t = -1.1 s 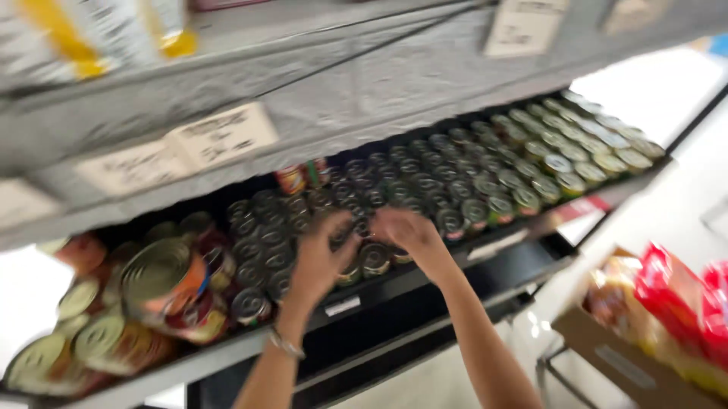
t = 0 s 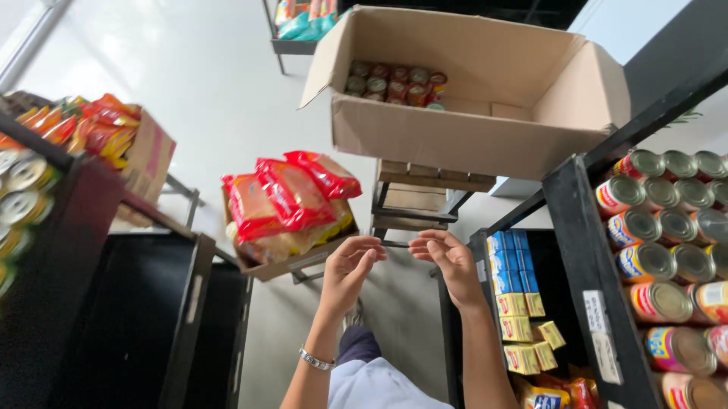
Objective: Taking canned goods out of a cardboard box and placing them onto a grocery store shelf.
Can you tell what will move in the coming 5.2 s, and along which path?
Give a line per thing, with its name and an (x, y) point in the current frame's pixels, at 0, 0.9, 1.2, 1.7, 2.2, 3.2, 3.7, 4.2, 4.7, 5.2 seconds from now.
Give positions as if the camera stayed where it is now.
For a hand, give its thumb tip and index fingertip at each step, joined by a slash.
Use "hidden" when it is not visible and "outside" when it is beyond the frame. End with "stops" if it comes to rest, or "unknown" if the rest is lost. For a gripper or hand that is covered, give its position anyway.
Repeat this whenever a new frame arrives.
red sardine can with silver lid: hidden (399, 102) (402, 97) (407, 90) (437, 38) (409, 20) (420, 44) (451, 34) (431, 5) outside
Young's Town sardine can: hidden (439, 120) (439, 120) (439, 120) (442, 103) (448, 64) (457, 55) (480, 43) outside outside
white and yellow can: hidden (432, 108) (432, 108) (440, 108) hidden hidden hidden hidden (480, 26) (456, 8)
left hand: (373, 252)/(378, 243) (411, 92)/(419, 86) (402, 115)/(412, 110) (404, 93)/(404, 86) (434, 32)/(447, 25) (416, 20)/(430, 22) (429, 48)/(440, 44) (463, 34)/(468, 41) (441, 2)/(447, 4) outside
right hand: (431, 242)/(420, 235) (442, 121)/(432, 94) (440, 118)/(427, 102) (444, 107)/(443, 106) (436, 120)/(441, 117) (455, 50)/(471, 65) (451, 44)/(457, 66) (481, 28)/(478, 57) (484, 11)/(478, 27) outside

